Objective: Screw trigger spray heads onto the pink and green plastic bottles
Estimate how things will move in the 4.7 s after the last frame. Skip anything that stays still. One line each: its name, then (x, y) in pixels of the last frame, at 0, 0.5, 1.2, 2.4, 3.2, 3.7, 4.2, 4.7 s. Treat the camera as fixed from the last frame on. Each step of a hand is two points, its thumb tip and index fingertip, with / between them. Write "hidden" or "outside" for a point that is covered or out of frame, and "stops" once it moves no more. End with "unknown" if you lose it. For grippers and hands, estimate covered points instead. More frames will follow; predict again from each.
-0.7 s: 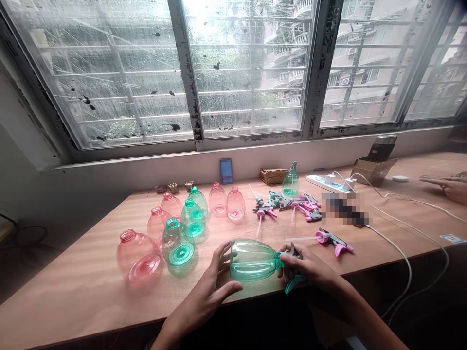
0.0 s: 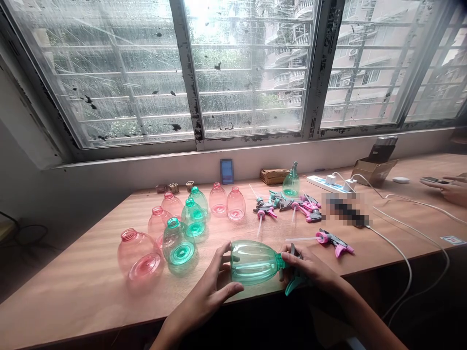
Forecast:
green plastic bottle: (253, 262) (254, 263) (254, 267) (253, 263) (253, 260) (278, 188) (259, 176) (271, 182)
teal and grey trigger spray head: (294, 267) (294, 267) (295, 269) (295, 264) (293, 259) (324, 180) (266, 162) (274, 166)
left hand: (240, 285)/(232, 242) (242, 297)/(230, 241) (240, 293)/(234, 244) (240, 290)/(234, 243) (237, 283)/(238, 245) (241, 292)/(237, 248) (243, 297)/(241, 254) (246, 295)/(244, 254)
right hand: (280, 254)/(283, 262) (280, 253)/(285, 266) (280, 254)/(285, 266) (285, 239)/(274, 236) (286, 242)/(276, 245) (318, 177)/(313, 173) (265, 161)/(267, 159) (271, 168)/(274, 165)

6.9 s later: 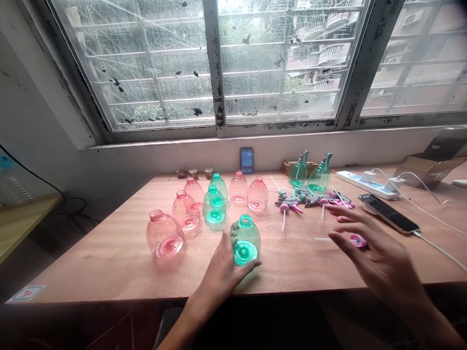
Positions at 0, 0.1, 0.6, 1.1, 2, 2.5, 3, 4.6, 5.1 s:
green plastic bottle: (245, 242) (248, 245) (252, 248) (251, 245) (243, 238) (238, 235) (248, 245) (267, 247) (267, 249)
teal and grey trigger spray head: (304, 197) (304, 197) (303, 197) (321, 187) (331, 279) (335, 280) (330, 271) (315, 260) (317, 261)
left hand: (257, 261)/(236, 223) (260, 265)/(241, 225) (263, 270)/(248, 226) (262, 267)/(244, 232) (229, 229)/(232, 227) (221, 226)/(220, 217) (228, 229)/(231, 220) unknown

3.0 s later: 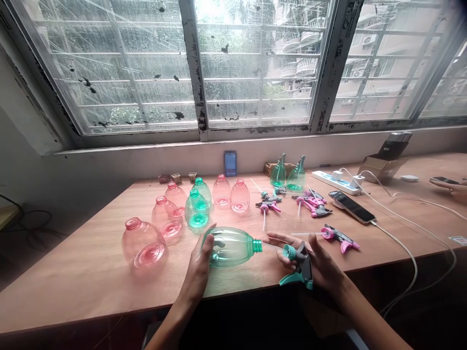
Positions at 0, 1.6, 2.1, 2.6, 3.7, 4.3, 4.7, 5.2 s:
green plastic bottle: (231, 247) (248, 248) (249, 249) (249, 249) (250, 241) (251, 237) (252, 235) (251, 239)
teal and grey trigger spray head: (300, 264) (289, 256) (291, 256) (288, 258) (292, 256) stops
right hand: (302, 235)/(272, 235) (276, 248)/(276, 243) (276, 249)/(276, 246) (275, 250)/(275, 248) (277, 250)/(277, 248) (277, 249)/(276, 245) (278, 245)/(277, 243) (276, 248)/(277, 247)

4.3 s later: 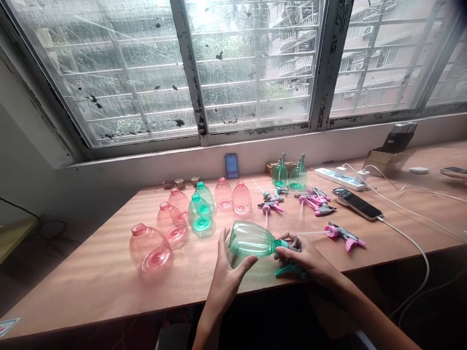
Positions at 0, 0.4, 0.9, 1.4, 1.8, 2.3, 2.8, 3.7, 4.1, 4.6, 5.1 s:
left hand: (252, 252)/(230, 226) (247, 245)/(238, 229) (249, 248)/(236, 232) (251, 250)/(236, 233) (251, 251)/(238, 229) (245, 249)/(234, 231) (243, 248)/(233, 236) (245, 250)/(235, 228) (245, 250)/(232, 235) (251, 254)/(236, 231) (250, 252)/(236, 230)

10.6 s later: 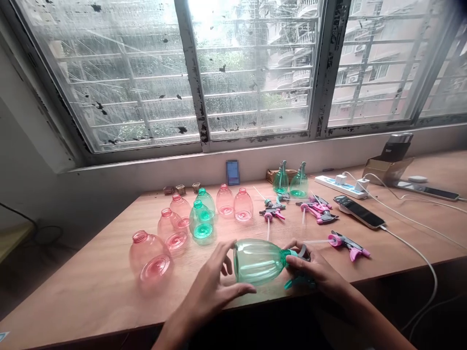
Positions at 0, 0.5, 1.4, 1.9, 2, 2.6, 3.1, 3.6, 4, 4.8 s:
green plastic bottle: (258, 262) (255, 275) (257, 268) stops
left hand: (255, 289)/(240, 242) (252, 307)/(234, 256) (252, 298)/(232, 244) (251, 298)/(230, 246) (251, 301)/(229, 246) (251, 300)/(229, 246) (249, 296)/(229, 246) (249, 294)/(230, 245) (251, 297)/(232, 247) (252, 297)/(233, 247)
right hand: (286, 257)/(286, 256) (286, 267)/(284, 263) (286, 261)/(284, 257) (285, 266)/(284, 262) (285, 268)/(284, 262) (284, 267)/(282, 262) (286, 265)/(285, 260) (285, 269)/(283, 263) stops

